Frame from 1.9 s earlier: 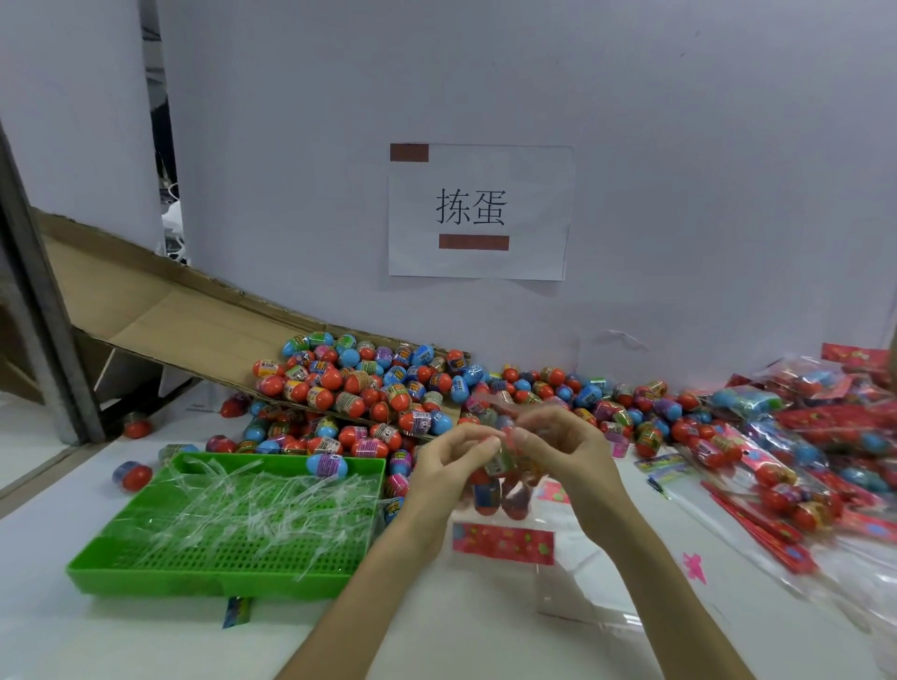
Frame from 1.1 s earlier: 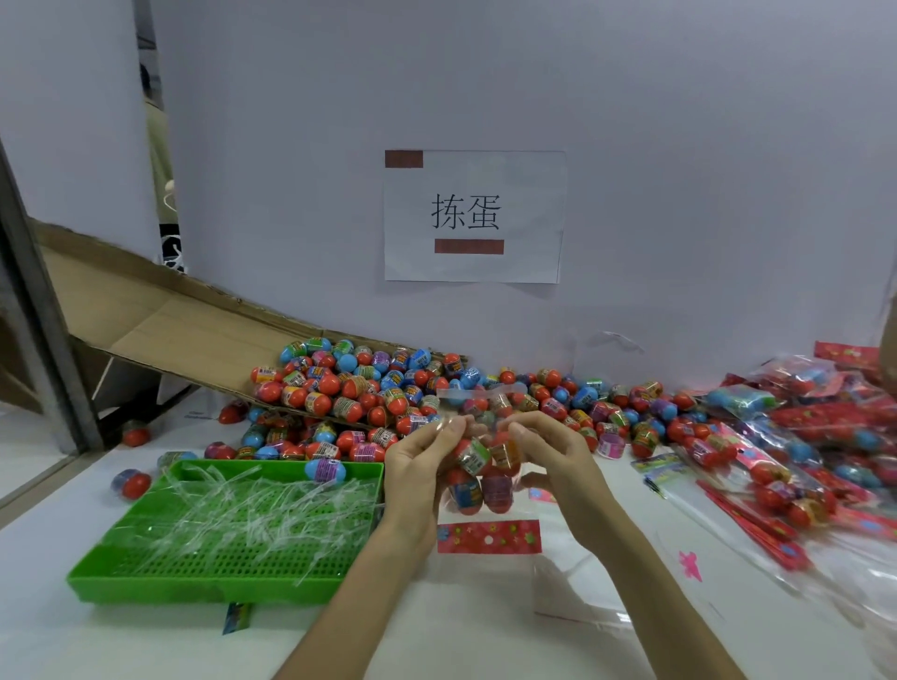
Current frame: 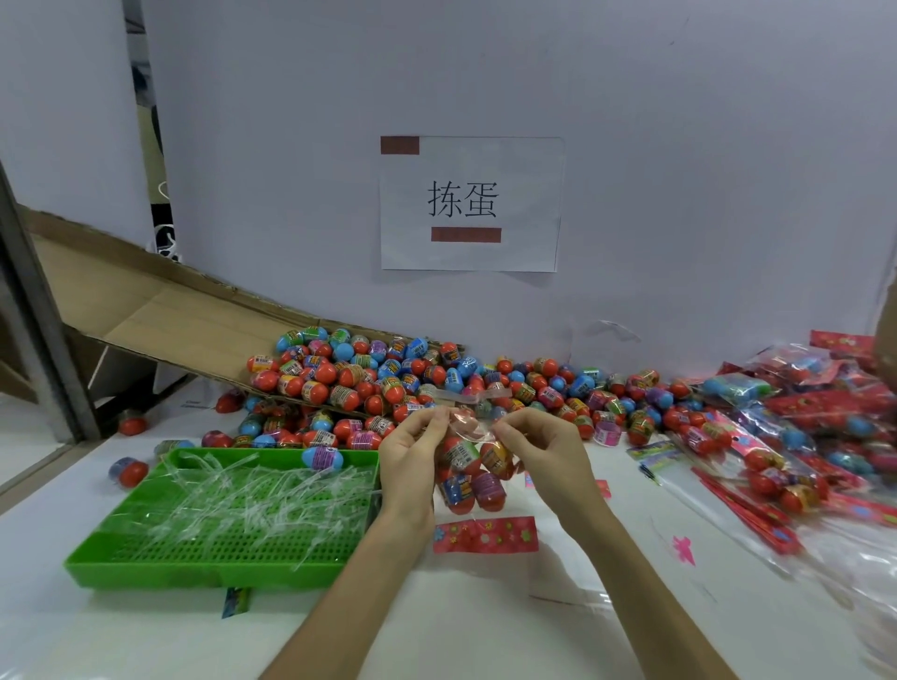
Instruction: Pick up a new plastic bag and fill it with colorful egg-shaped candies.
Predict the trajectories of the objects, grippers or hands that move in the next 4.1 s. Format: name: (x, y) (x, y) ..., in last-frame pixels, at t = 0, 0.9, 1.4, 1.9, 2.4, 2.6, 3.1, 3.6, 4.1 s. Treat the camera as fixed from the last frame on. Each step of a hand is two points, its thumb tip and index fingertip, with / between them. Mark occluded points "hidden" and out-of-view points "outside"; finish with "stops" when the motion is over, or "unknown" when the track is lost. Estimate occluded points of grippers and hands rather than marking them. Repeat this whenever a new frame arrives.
clear red-header bag of egg candies: (476, 470) (479, 486) (490, 510) (489, 523) stops
left hand: (444, 412)/(457, 416) (453, 423)/(462, 417) (484, 438)/(500, 423) (493, 439)/(509, 444) (498, 447)/(511, 445) (485, 438)/(495, 435) (489, 442)/(507, 438) (496, 446)/(509, 435) (498, 444)/(513, 433)
right hand: (497, 424)/(491, 433) (514, 429)/(524, 429) (482, 433)/(481, 421) (497, 433)/(490, 435) (525, 415)/(520, 419) (545, 406)/(542, 405) (490, 436)/(488, 433) (503, 435)/(500, 439) (510, 426)/(504, 432)

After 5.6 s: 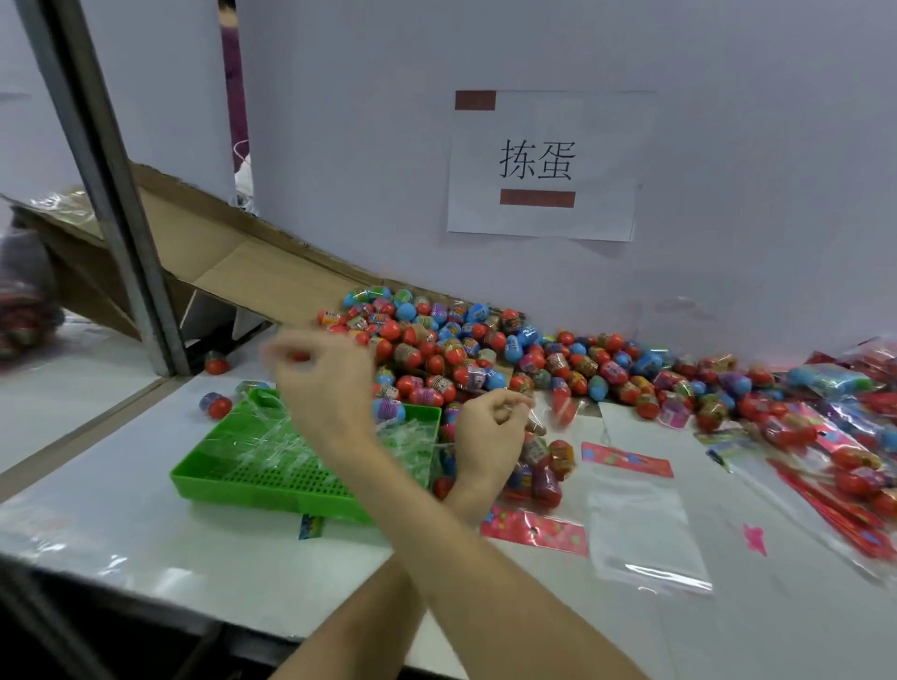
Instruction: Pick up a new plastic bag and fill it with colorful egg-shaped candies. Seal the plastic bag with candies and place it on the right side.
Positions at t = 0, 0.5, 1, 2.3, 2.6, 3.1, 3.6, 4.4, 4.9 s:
clear red-header bag of egg candies: (535, 480) (534, 481) (531, 482) (551, 440) (548, 443) (557, 444) (576, 441) (578, 453) (578, 452)
left hand: (524, 408)/(535, 408) (522, 406)/(535, 407) (521, 401)/(531, 400) (520, 372)/(540, 376) (518, 374)/(534, 376) (522, 372)/(540, 368) (574, 390)/(581, 374) (558, 417)/(551, 425) (546, 400)/(544, 431)

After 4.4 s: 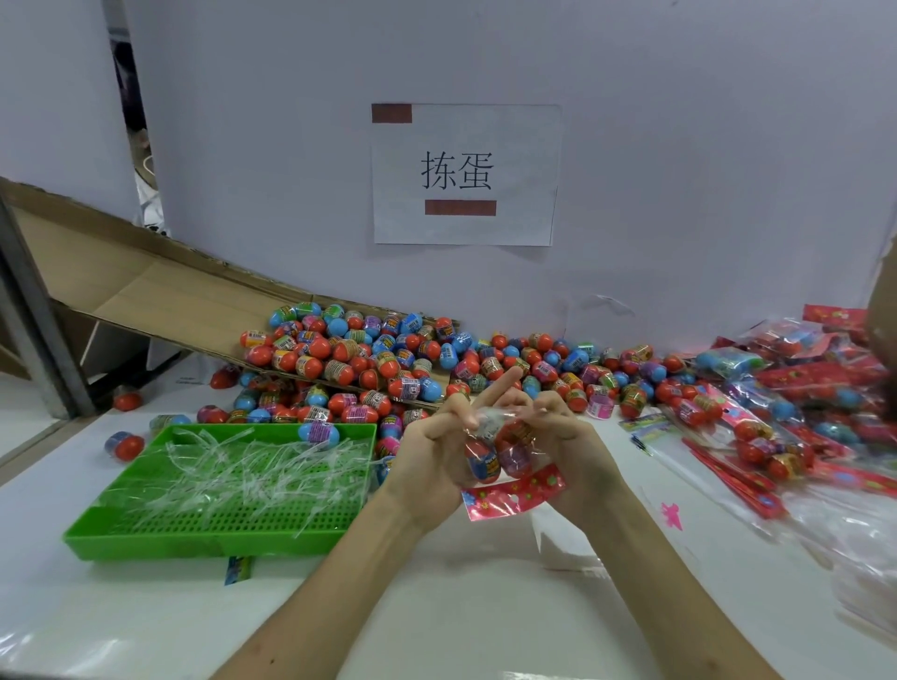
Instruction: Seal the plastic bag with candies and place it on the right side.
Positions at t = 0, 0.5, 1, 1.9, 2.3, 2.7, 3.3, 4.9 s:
clear red-header bag of egg candies: (503, 456) (507, 454) (527, 439) (532, 439) (533, 428) (523, 420) (516, 413) (496, 417)
left hand: (484, 422)/(474, 431) (472, 407)/(470, 438) (497, 438)/(486, 414) (500, 434)/(491, 440) (504, 422)/(495, 431) (494, 418)/(500, 421) (489, 412)/(477, 422) (487, 414)/(485, 389)
right hand: (518, 413)/(527, 412) (523, 423)/(535, 429) (546, 421)/(553, 420) (554, 421)/(563, 421) (555, 411)/(565, 416) (552, 380)/(540, 399) (537, 404)/(535, 364) (502, 402)/(510, 364)

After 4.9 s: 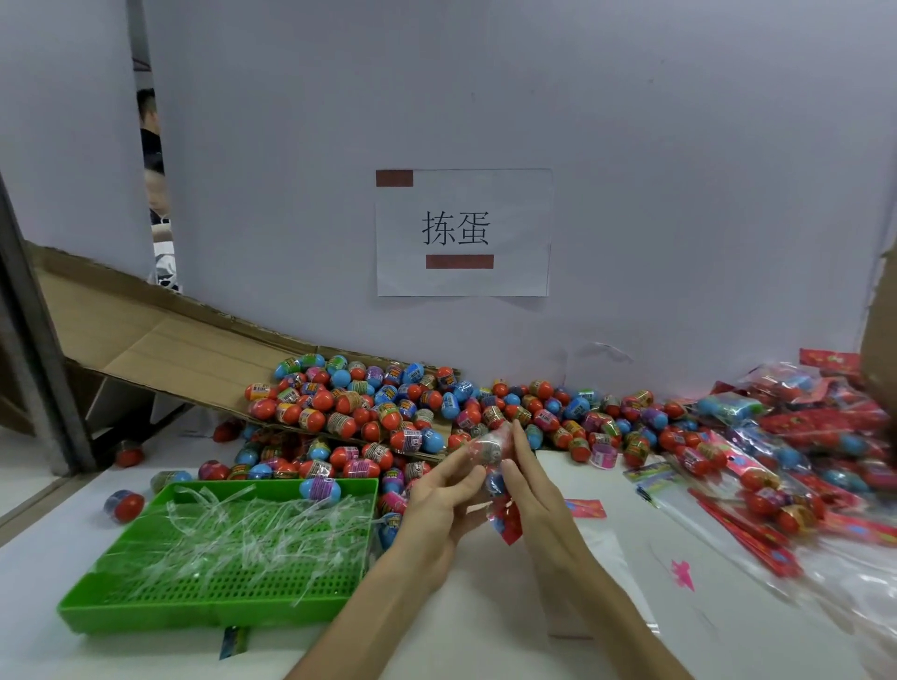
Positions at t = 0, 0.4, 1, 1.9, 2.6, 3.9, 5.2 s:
clear red-header bag of egg candies: (498, 477) (518, 494) (540, 510) (827, 349) stops
clear plastic bag with red header: (586, 565) (586, 565) (586, 565) (586, 565) (575, 552) (526, 474) (463, 453)
left hand: (489, 468)/(487, 442) (513, 486)/(515, 457) (524, 493)/(533, 464) (463, 466)/(481, 466) (535, 551)/(540, 527) (501, 472)/(504, 461) (480, 461)/(497, 448)

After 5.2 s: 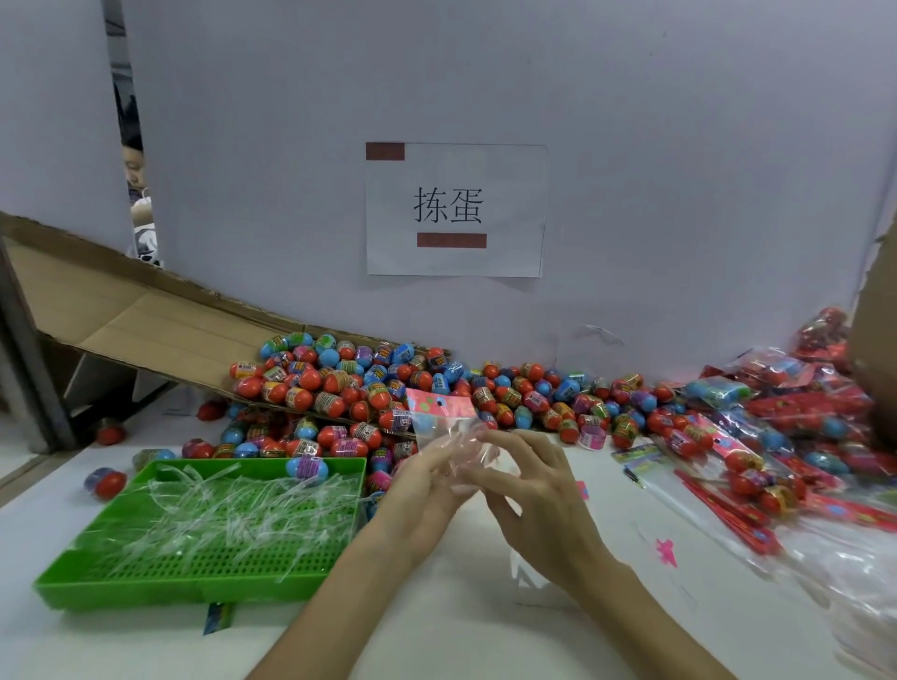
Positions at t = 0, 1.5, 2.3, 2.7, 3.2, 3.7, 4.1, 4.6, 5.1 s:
clear plastic bag with red header: (451, 432) (391, 418) (385, 410) (407, 421) (409, 420) (407, 426) (405, 434) (418, 430) (417, 427)
handful of colorful egg candies: hidden (500, 419) (484, 459) (491, 460) (482, 469) (481, 467) (496, 439) (463, 443) (450, 433)
left hand: (469, 441)/(486, 428) (403, 421)/(412, 401) (392, 414)/(413, 403) (428, 422)/(440, 409) (458, 440)/(465, 424) (461, 444)/(459, 421) (453, 436)/(461, 432) (463, 436)/(477, 435) (461, 434)/(477, 434)
right hand: (484, 486)/(462, 467) (489, 428)/(488, 422) (474, 454)/(467, 439) (479, 453)/(480, 434) (470, 462)/(468, 445) (463, 456)/(467, 442) (485, 429)/(504, 416) (457, 446)/(469, 426) (467, 443)/(489, 415)

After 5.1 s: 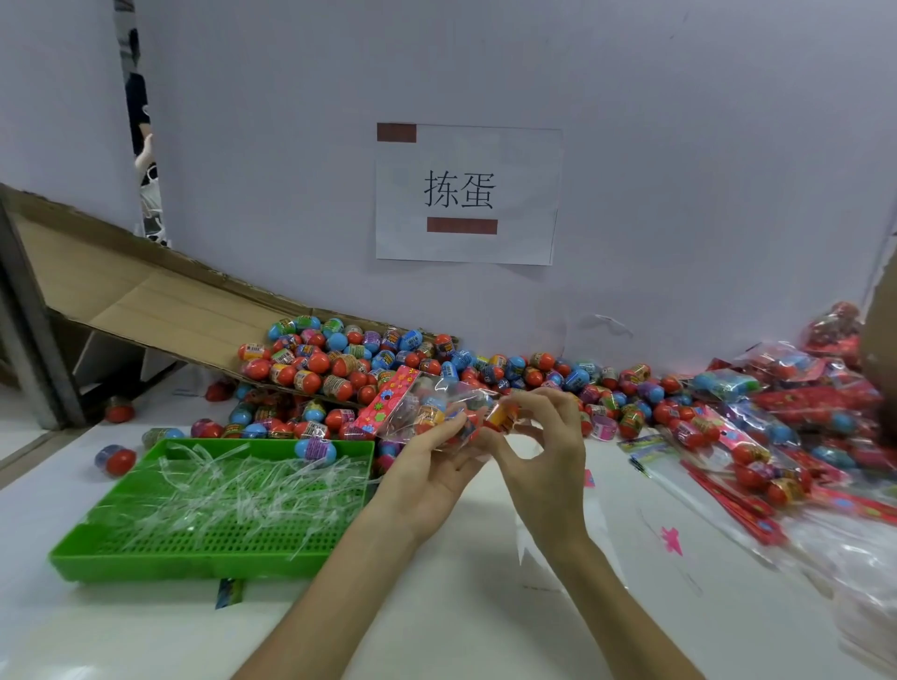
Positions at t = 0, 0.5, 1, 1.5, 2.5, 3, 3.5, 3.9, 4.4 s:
clear plastic bag with red header: (428, 411) (430, 418) (425, 416) (419, 418) (430, 420) (452, 416) (536, 447) (521, 479) (483, 469)
handful of colorful egg candies: (460, 418) (430, 417) (412, 419) (404, 420) (413, 427) (450, 423) (535, 461) (519, 489) (483, 480)
red wrapped egg candy: hidden (570, 413) (570, 410) (561, 399) (476, 427) (464, 406) (550, 441) (531, 461) (485, 452)
left hand: (470, 419)/(487, 420) (473, 417)/(490, 412) (454, 420)/(468, 413) (454, 416)/(467, 412) (471, 426)/(488, 422) (433, 384)/(474, 395) (461, 385)/(501, 399) (509, 438)/(510, 428) (473, 429)/(485, 423)
right hand: (476, 428)/(499, 401) (484, 431)/(470, 401) (555, 418)/(569, 398) (547, 389)/(549, 381) (480, 435)/(456, 413) (501, 421)/(496, 416) (580, 412)/(574, 410) (540, 397)/(532, 385) (481, 438)/(492, 420)

